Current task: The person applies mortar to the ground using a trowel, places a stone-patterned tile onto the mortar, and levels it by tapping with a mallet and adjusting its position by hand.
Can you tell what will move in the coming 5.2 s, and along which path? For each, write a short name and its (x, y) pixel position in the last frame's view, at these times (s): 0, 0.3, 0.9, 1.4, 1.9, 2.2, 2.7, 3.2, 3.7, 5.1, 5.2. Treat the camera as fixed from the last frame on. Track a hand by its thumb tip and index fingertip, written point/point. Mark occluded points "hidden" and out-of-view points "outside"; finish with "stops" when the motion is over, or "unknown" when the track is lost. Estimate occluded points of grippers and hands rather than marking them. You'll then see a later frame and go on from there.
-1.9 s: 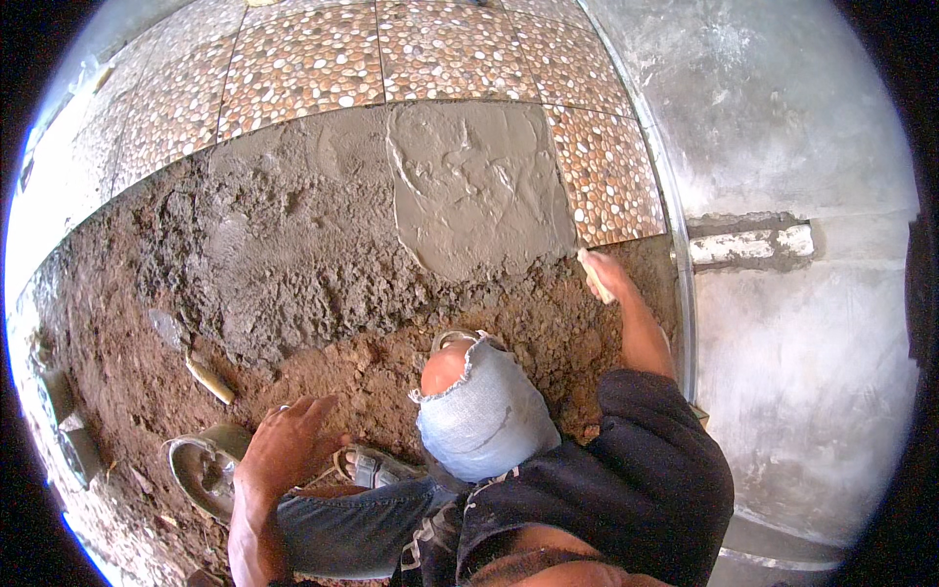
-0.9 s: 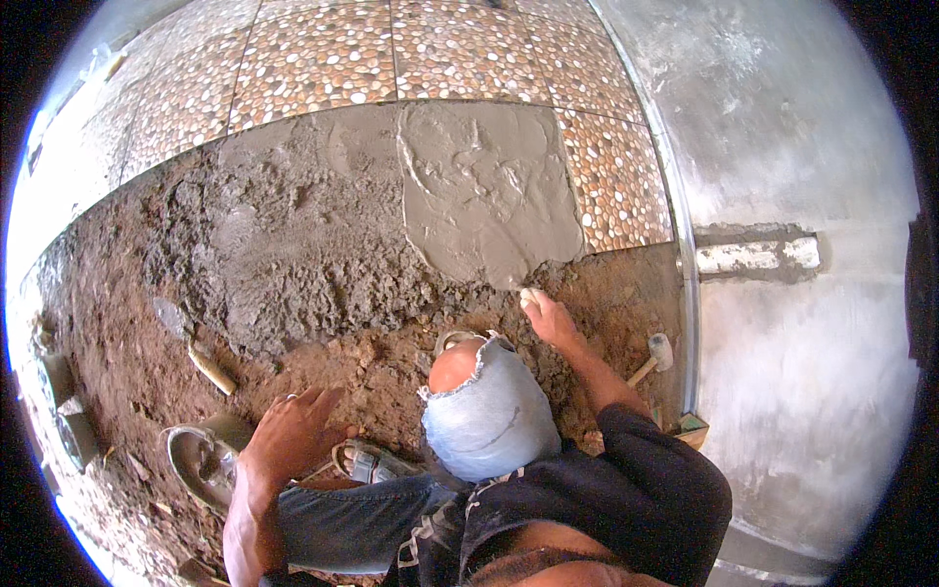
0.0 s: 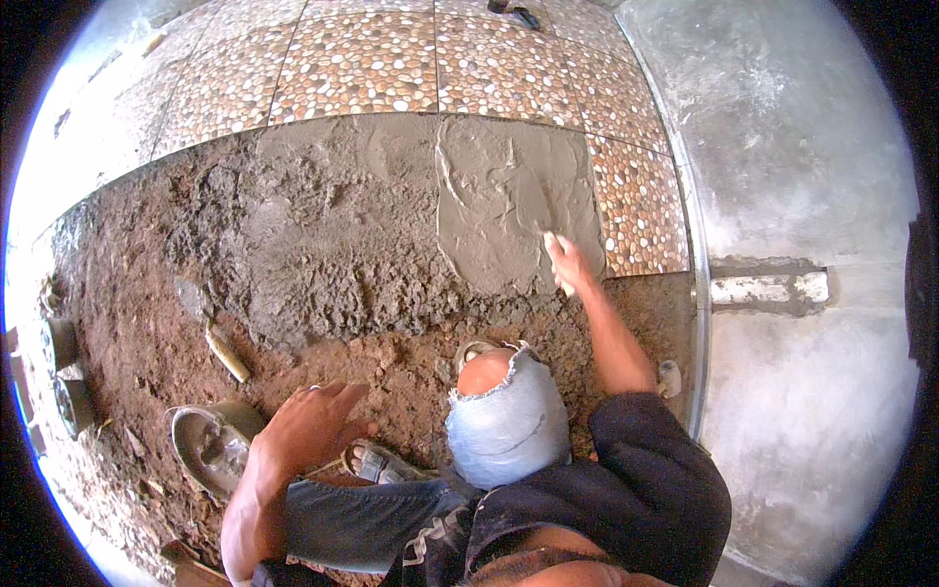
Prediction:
pointed trowel with wooden handle: (546, 230) (542, 220) (518, 297) (517, 315) (522, 317) (553, 288) (558, 239) (352, 228) (239, 462) stops
left hand: (375, 432)/(361, 392) (371, 431)/(356, 394) (377, 427)/(365, 389) (384, 432)/(371, 391) (380, 430)/(366, 396) (373, 429)/(359, 397) (387, 423)/(371, 393) (442, 420)/(436, 406) (457, 363)/(448, 341) outside outside
right hand: (548, 239)/(549, 240) (548, 222)/(546, 220) (532, 311)/(527, 294) (532, 331)/(528, 316) (537, 325)/(535, 317) (563, 310)/(566, 293) (543, 266)/(560, 258) (386, 277)/(367, 241) (231, 448)/(217, 431) (338, 241)/(333, 227) (328, 253)/(323, 239)

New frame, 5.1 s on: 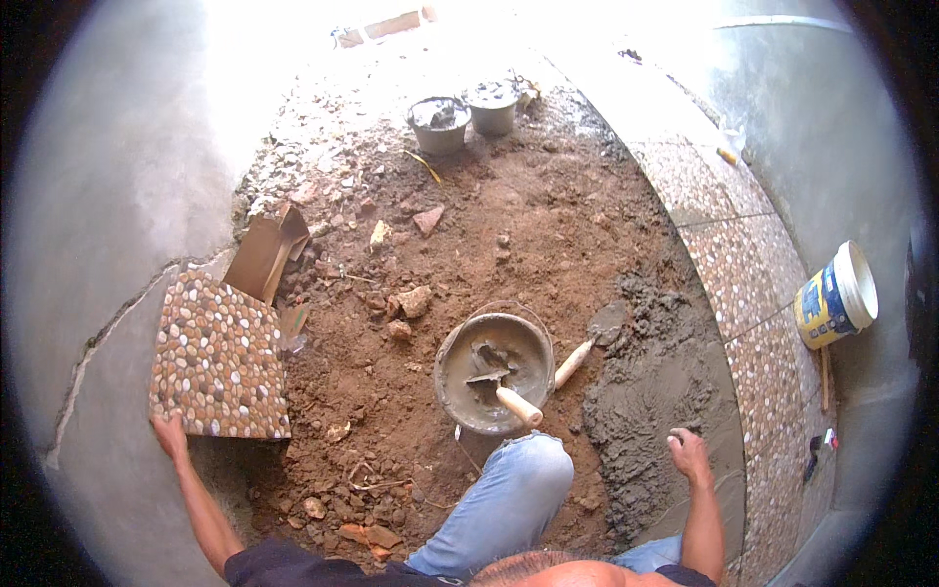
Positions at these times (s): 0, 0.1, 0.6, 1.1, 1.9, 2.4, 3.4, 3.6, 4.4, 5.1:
pebble-patterned square tile: (217, 360) (217, 351) (271, 315) (803, 423) (786, 525) (774, 535) (761, 557) (777, 576) (709, 527) (689, 543)
left hand: (179, 411)/(164, 411) (188, 398)/(173, 387) (241, 292)/(239, 279) (570, 461)/(585, 404) (718, 551)/(740, 560) (711, 586)/outside (742, 563)/(757, 559) (780, 579)/(792, 567) (716, 461)/(711, 448) (706, 485)/(701, 481)
right hand: (674, 441)/(677, 432) (665, 437)/(669, 427) (675, 426)/(677, 414) (758, 335)/(686, 298) (725, 568)/(716, 549) outside/(668, 582) (761, 573)/(763, 569) (788, 580)/(790, 580) (693, 576)/(680, 579) outside

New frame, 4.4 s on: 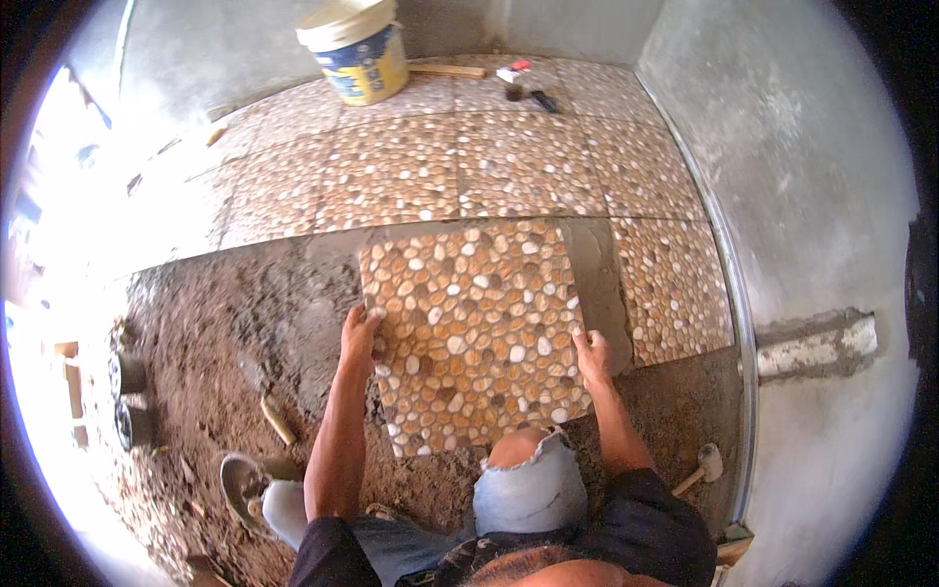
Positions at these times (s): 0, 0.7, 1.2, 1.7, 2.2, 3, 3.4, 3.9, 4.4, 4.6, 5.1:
pebble-patterned square tile: (472, 332) (523, 325) (517, 323) (525, 325) (514, 322) (517, 321) (517, 316) (536, 322) (515, 318) stops
rubber mallet with wooden handle: (701, 471) (701, 471) (701, 471) (701, 471) (701, 471) (701, 471) (701, 471) (701, 471) (661, 502) (666, 500) (603, 326)
left hand: (380, 314)/(375, 307) (444, 297)/(447, 294) (441, 296)/(445, 296) (455, 299)/(457, 294) (435, 367)/(431, 356) (436, 363)/(430, 350) (479, 351)/(485, 311) (482, 357)/(495, 312) (484, 353)/(489, 306) stops
right hand: (576, 329)/(578, 339) (624, 335)/(631, 340) (615, 332)/(627, 334) (621, 330)/(627, 329) (612, 326)/(616, 329) (615, 327)/(616, 325) (563, 353)/(576, 331) (645, 470)/(663, 471) (645, 502)/(654, 512) (646, 506)/(651, 512) (595, 357)/(604, 352)

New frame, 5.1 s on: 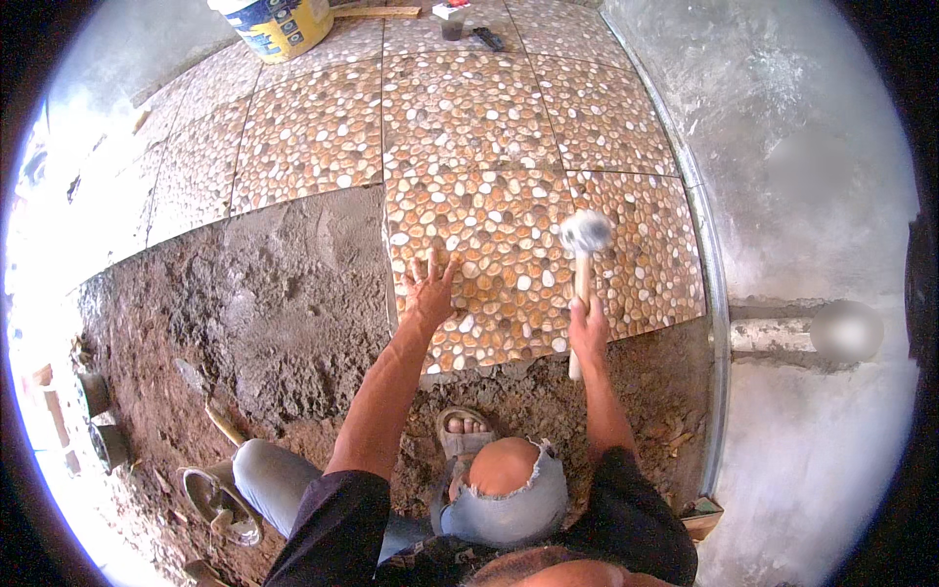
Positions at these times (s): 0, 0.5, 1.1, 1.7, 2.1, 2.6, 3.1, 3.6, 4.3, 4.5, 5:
rubber mallet with wooden handle: (582, 267) (544, 227) (495, 211) (495, 219) (543, 220) (570, 224) (566, 239) (554, 234) (536, 219) (543, 211) (547, 259)
left hand: (452, 315)/(456, 258) (456, 312)/(457, 261) (460, 311)/(461, 262) (460, 312)/(454, 260) (454, 318)/(454, 266) (487, 299)/(488, 246) (492, 295)/(488, 249) (492, 298)/(488, 248) (495, 293)/(486, 248) (501, 290)/(494, 246) (469, 204)/(455, 176)
right hand: (578, 302)/(585, 297) (541, 256)/(554, 253) (500, 244)/(512, 235) (499, 255)/(510, 250) (533, 250)/(547, 244) (557, 245)/(549, 252) (552, 270)/(547, 275) (542, 264)/(557, 259) (527, 252)/(540, 245) (537, 246)/(545, 242) (541, 302)/(543, 305)

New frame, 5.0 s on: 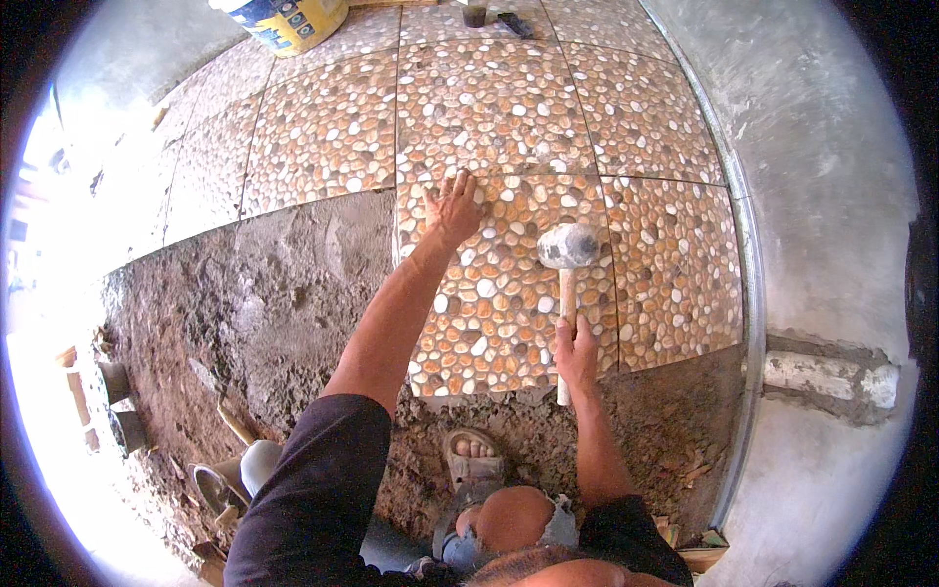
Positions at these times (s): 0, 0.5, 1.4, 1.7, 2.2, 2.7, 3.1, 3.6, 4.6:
rubber mallet with wooden handle: (568, 279) (531, 236) (542, 320) (582, 370) (558, 369) (540, 372) (550, 335) (516, 352) (506, 370)
left hand: (486, 210)/(472, 178) (479, 212)/(470, 176) (460, 228)/(453, 189) (507, 331)/(519, 279) (499, 328)/(518, 276) (497, 330)/(515, 280) (505, 329)/(504, 269) (450, 280)/(469, 253) (451, 289)/(465, 255)
right hand: (561, 322)/(564, 324) (531, 280)/(545, 271) (536, 367)/(550, 350) (569, 410)/(584, 397) (549, 411)/(564, 396) (537, 416)/(554, 399) (548, 378)/(563, 360) (517, 390)/(533, 366) (504, 407)/(514, 393)

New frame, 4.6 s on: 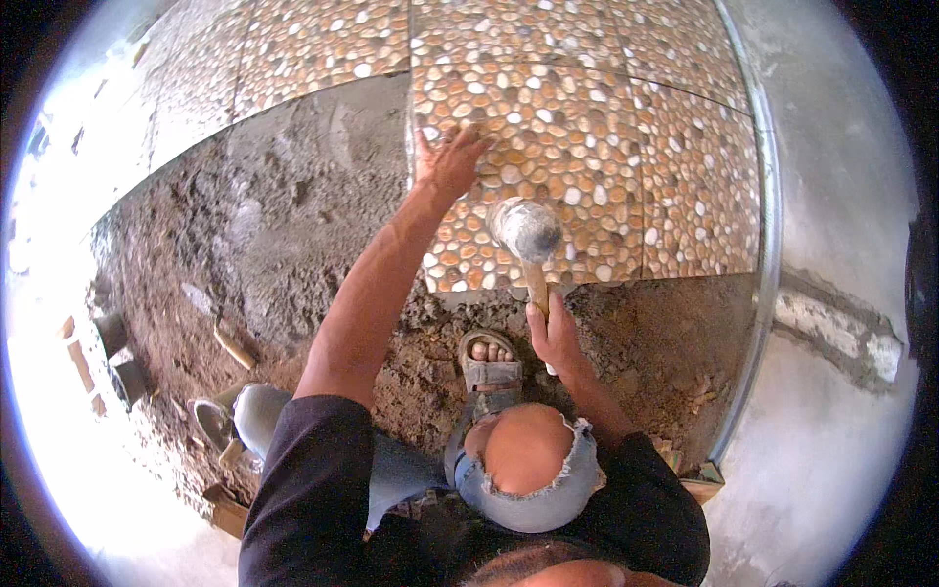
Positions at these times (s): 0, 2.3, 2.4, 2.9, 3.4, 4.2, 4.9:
rubber mallet with wooden handle: (533, 266) (741, 210) stops
left hand: (475, 177)/(492, 141) (498, 208)/(516, 150) (495, 208)/(510, 148) (498, 210)/(512, 151) stops
right hand: (531, 306)/(539, 291) (693, 211)/(701, 205) (699, 193)/(705, 186) (684, 137)/(688, 132) (624, 73)/(619, 71) (613, 61)/(612, 61) (703, 191)/(706, 196)

